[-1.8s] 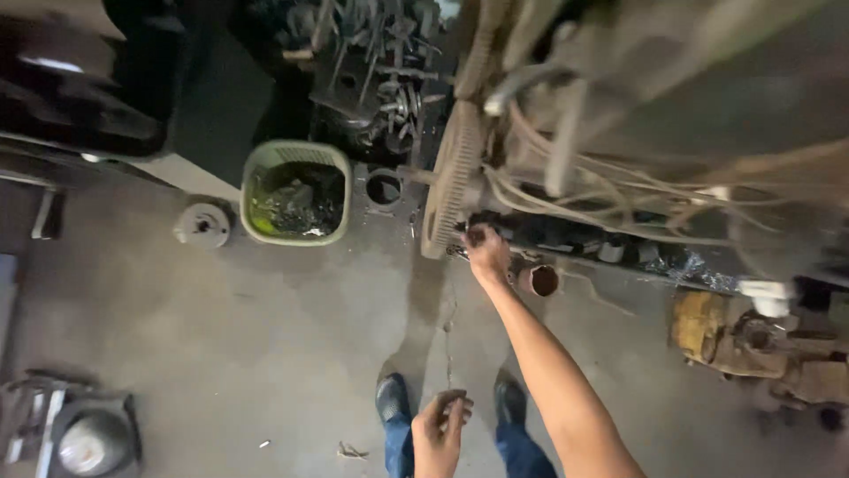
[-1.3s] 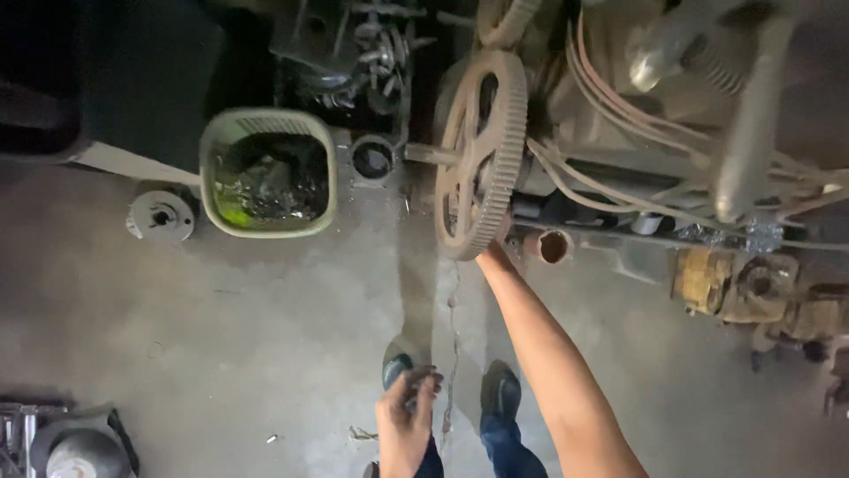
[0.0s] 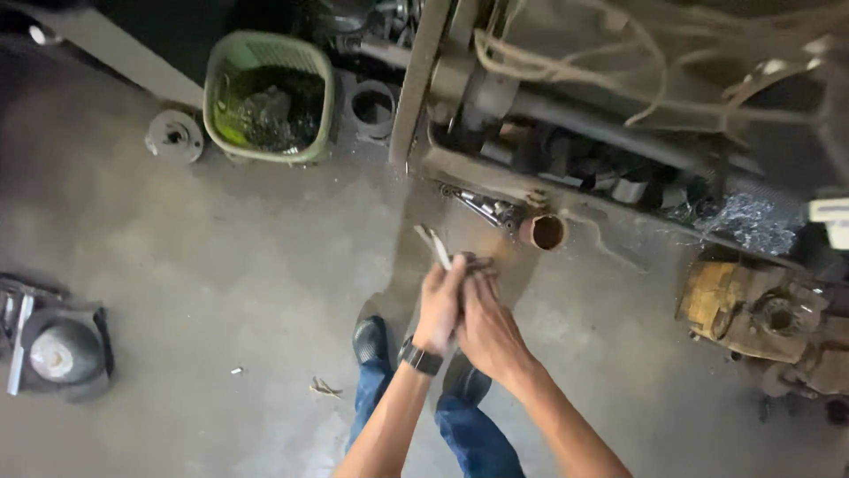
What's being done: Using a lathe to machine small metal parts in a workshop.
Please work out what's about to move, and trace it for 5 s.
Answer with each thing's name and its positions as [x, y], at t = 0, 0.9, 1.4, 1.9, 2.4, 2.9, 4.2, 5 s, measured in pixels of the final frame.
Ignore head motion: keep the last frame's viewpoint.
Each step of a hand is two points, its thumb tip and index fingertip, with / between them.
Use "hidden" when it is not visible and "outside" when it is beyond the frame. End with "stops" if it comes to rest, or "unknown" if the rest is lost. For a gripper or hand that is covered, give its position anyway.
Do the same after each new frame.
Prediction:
steel rod with grooved end: hidden [527, 145] [559, 224] [589, 299] [494, 242] [518, 225] [474, 223] outside
bunch of metal rods: [444, 256] [470, 231] hidden hidden hidden hidden hidden hidden
small T-handle socket wrench: hidden hidden hidden hidden hidden hidden [654, 208] outside
left hand: [458, 266]/[465, 260] [482, 228]/[485, 220] [517, 118]/[510, 100] [564, 200]/[545, 177] [523, 261]/[532, 261] [549, 238]/[548, 228] [505, 227]/[504, 218] outside
right hand: [461, 303]/[470, 271] [536, 187]/[538, 198] unknown

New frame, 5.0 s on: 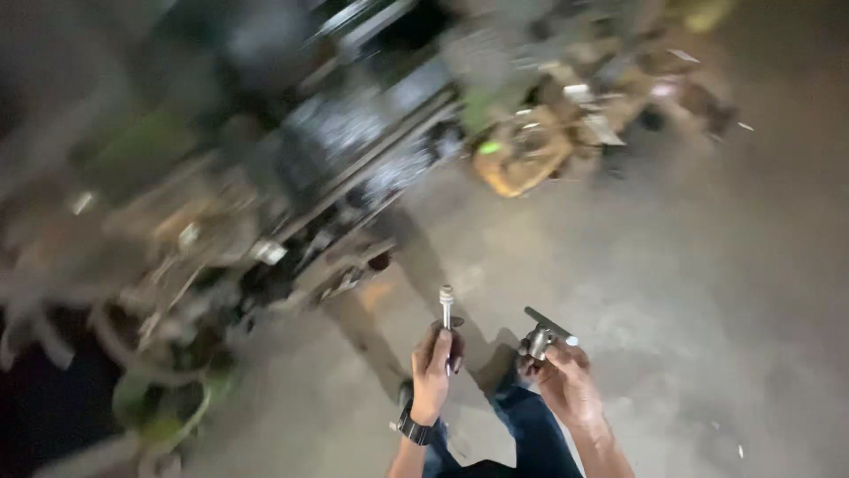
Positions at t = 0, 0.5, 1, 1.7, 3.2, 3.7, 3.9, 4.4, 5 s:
steel rod with grooved end: [447, 316] outside outside outside outside outside outside outside outside
small T-handle socket wrench: [544, 333] outside outside outside outside outside stops
left hand: [441, 329]/[460, 329] [846, 224]/outside outside outside outside outside outside outside outside
right hand: [549, 349]/[537, 338] [844, 251]/[837, 246] outside outside outside outside outside outside outside

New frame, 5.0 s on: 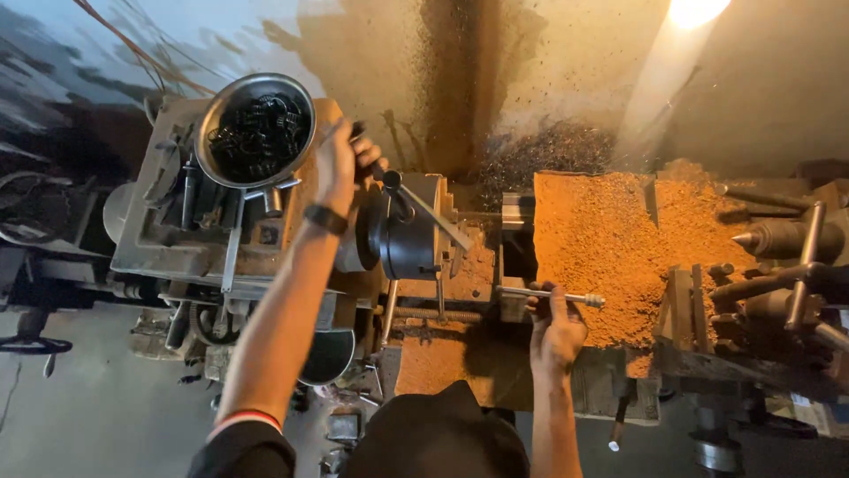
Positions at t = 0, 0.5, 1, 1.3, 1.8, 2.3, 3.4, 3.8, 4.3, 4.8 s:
steel rod with grooved end: [549, 295] [527, 280] [530, 251] [528, 236] [513, 226] [515, 218] [506, 220] [500, 217] [495, 216] [479, 200]
large T-handle chuck key: [393, 182] [395, 179] [399, 187] [402, 182] [416, 192] [394, 187] [402, 179] [401, 181] [393, 192] [393, 208]
left hand: [340, 111]/[353, 124] [432, 267]/[420, 255] [392, 112]/[390, 127] [469, 232]/[473, 222] [389, 239]/[398, 220] [491, 191]/[485, 192] [455, 253]/[436, 245] [374, 226]/[394, 208] [414, 105]/[416, 131] [409, 122]/[403, 136]
right hand: [558, 290]/[544, 283] [536, 277]/[526, 273] [532, 252]/[527, 248] [526, 235]/[523, 236] [507, 226]/[509, 234] [491, 223]/[493, 228] [493, 220]/[495, 228] [487, 220]/[489, 225] [484, 219]/[488, 229] [370, 242]/[404, 192]

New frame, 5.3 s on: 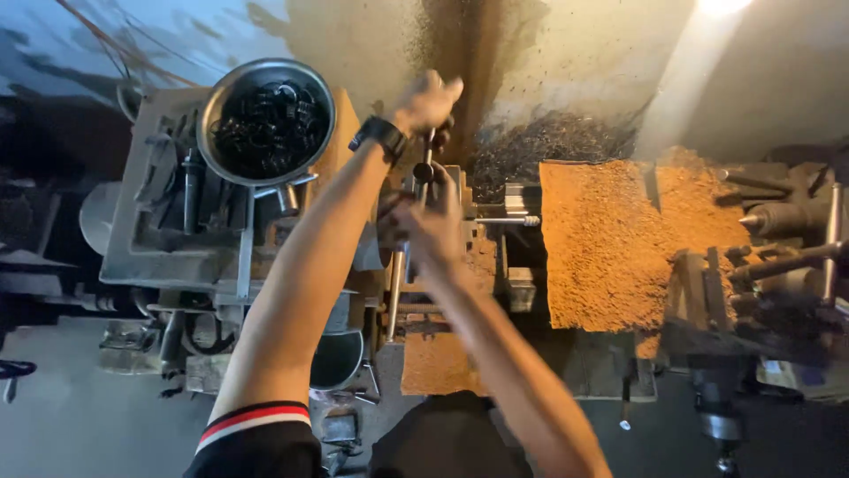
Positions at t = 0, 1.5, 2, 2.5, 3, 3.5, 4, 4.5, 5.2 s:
steel rod with grooved end: [507, 220] [507, 220] [507, 220] [507, 220] [507, 220] [507, 220] [507, 220] [507, 220] [522, 174]
large T-handle chuck key: [423, 174] [548, 311] [548, 317] [552, 321] [554, 313] [486, 112] [458, 63] [435, 143] [453, 164]
round lathe chuck: [438, 212] [438, 212] [438, 212] [438, 212] [438, 212] [445, 192] [432, 171] stops
left hand: [452, 83]/[449, 106] [317, 318]/[303, 297] [437, 306]/[429, 284] [470, 316]/[466, 293] [464, 314]/[459, 293] [428, 233]/[430, 214] [379, 265]/[380, 248] [436, 149]/[399, 127] [422, 196]/[418, 176]
right hand: [416, 213]/[430, 168] [535, 313]/[531, 314] [537, 322]/[532, 321] [540, 326]/[535, 323] [543, 316]/[540, 311] [476, 119]/[484, 133] [445, 80]/[455, 76] [462, 168]/[488, 116] [520, 200]/[515, 189]

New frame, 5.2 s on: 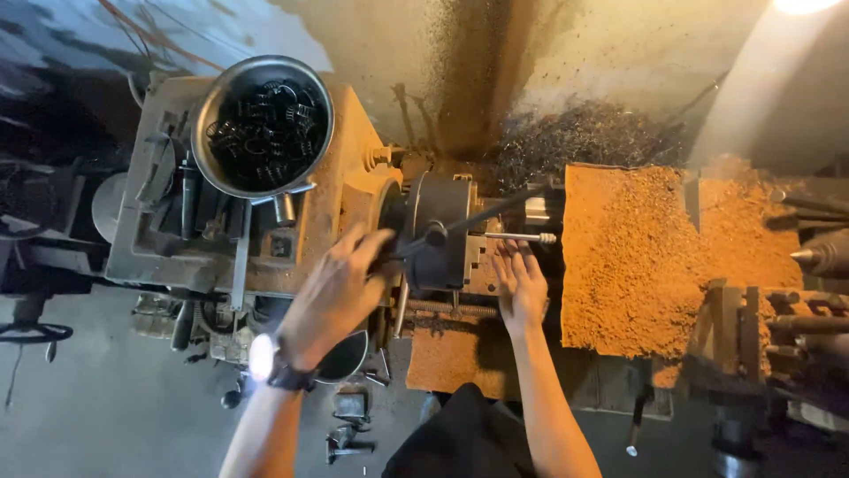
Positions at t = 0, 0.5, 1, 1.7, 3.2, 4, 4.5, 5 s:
steel rod with grooved end: [519, 236] [505, 227] [491, 231] stops
large T-handle chuck key: [436, 235] [415, 235] [384, 223] [395, 219] [509, 352] [512, 357] [510, 359] [548, 255]
round lathe chuck: [439, 232] [439, 232] [439, 232] [439, 232] [439, 232] [439, 232] [439, 232] [422, 219]
left hand: [399, 266]/[399, 244] [334, 265]/[343, 249] [406, 129]/[407, 151] [430, 141]/[433, 154] [308, 311]/[294, 291] [435, 317]/[430, 292] [436, 301]/[436, 283] [458, 239]/[444, 202]
right hand: [518, 257]/[516, 243] [493, 224]/[489, 221] [491, 246]/[486, 252] [364, 263]/[358, 266] [492, 351]/[491, 346] [495, 356]/[494, 349] [495, 360]/[494, 352] [535, 259]/[538, 272]

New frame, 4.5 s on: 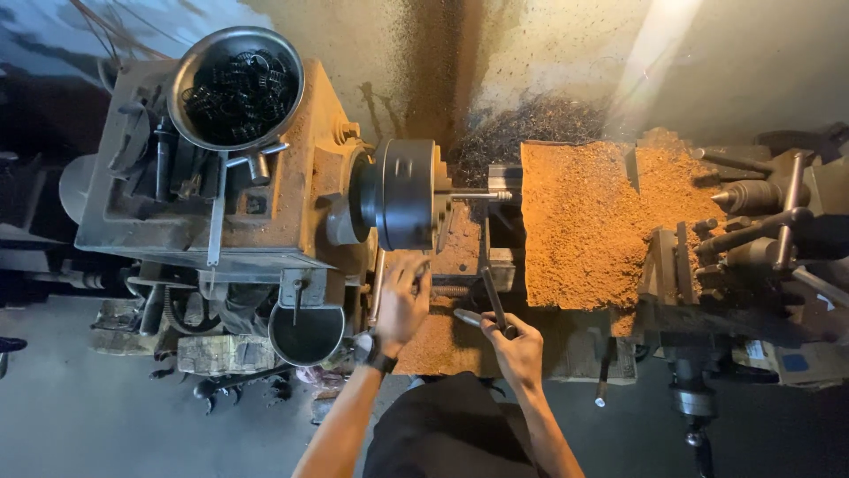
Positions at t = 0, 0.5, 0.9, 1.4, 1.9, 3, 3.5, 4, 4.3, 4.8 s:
large T-handle chuck key: [500, 320] [524, 222] [502, 202] [505, 247] [483, 286] [487, 299] [496, 296] [485, 303] [464, 334] hidden
round lathe chuck: [410, 194] [409, 189] [409, 179] [392, 179] [389, 206] stops
left hand: [427, 272]/[425, 254] [441, 214]/[426, 180] [436, 213]/[426, 180] [434, 219]/[415, 190] [294, 292]/[290, 299] [331, 284]/[317, 269] [407, 290]/[406, 278] [414, 305]/[413, 297] [438, 336]/[441, 304] [428, 322]/[413, 319]
right hand: [486, 322]/[485, 317] [513, 227]/[517, 240] [499, 207]/[503, 206] [494, 250]/[495, 253] [470, 289]/[470, 290] [472, 300]/[471, 302] [482, 297]/[482, 297] [470, 308]/[472, 304] [452, 340]/[451, 323] [489, 359]/[490, 337]

